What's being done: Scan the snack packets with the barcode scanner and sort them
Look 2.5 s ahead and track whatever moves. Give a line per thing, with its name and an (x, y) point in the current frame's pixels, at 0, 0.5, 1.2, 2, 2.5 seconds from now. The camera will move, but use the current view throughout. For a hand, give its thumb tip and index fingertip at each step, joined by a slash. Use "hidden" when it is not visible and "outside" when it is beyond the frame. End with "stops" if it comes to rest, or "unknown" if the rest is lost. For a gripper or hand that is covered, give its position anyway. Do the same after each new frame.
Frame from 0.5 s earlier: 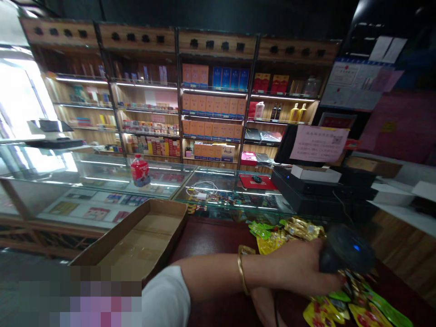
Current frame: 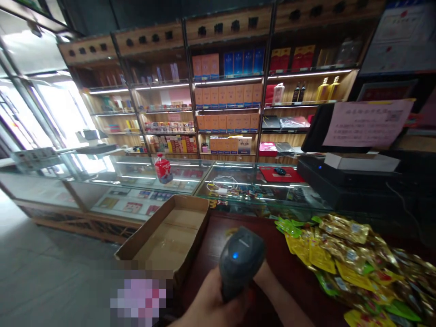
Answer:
black barcode scanner: (240, 262) (211, 253) (238, 242) (231, 239) (231, 242)
green snack packet: (292, 227) (292, 227) (292, 223) (256, 262) (260, 270)
left hand: (255, 300)/(248, 298) (223, 278)/(218, 281) (245, 241)/(246, 243) (237, 237)/(236, 242) (237, 240)/(234, 245)

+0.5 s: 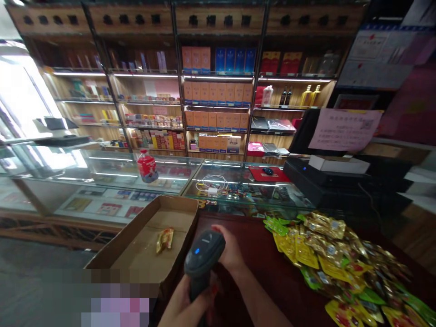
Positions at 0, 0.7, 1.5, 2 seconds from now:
black barcode scanner: (203, 259) (230, 243) (223, 240) (222, 244)
green snack packet: (278, 226) (281, 221) (247, 262) (251, 270)
left hand: (217, 286)/(211, 289) (238, 242)/(237, 243) (228, 238)/(227, 243) (229, 241)/(226, 246)
right hand: (213, 236)/(212, 225) (274, 227)/(273, 224) (258, 265)/(248, 249) (261, 276)/(247, 256)

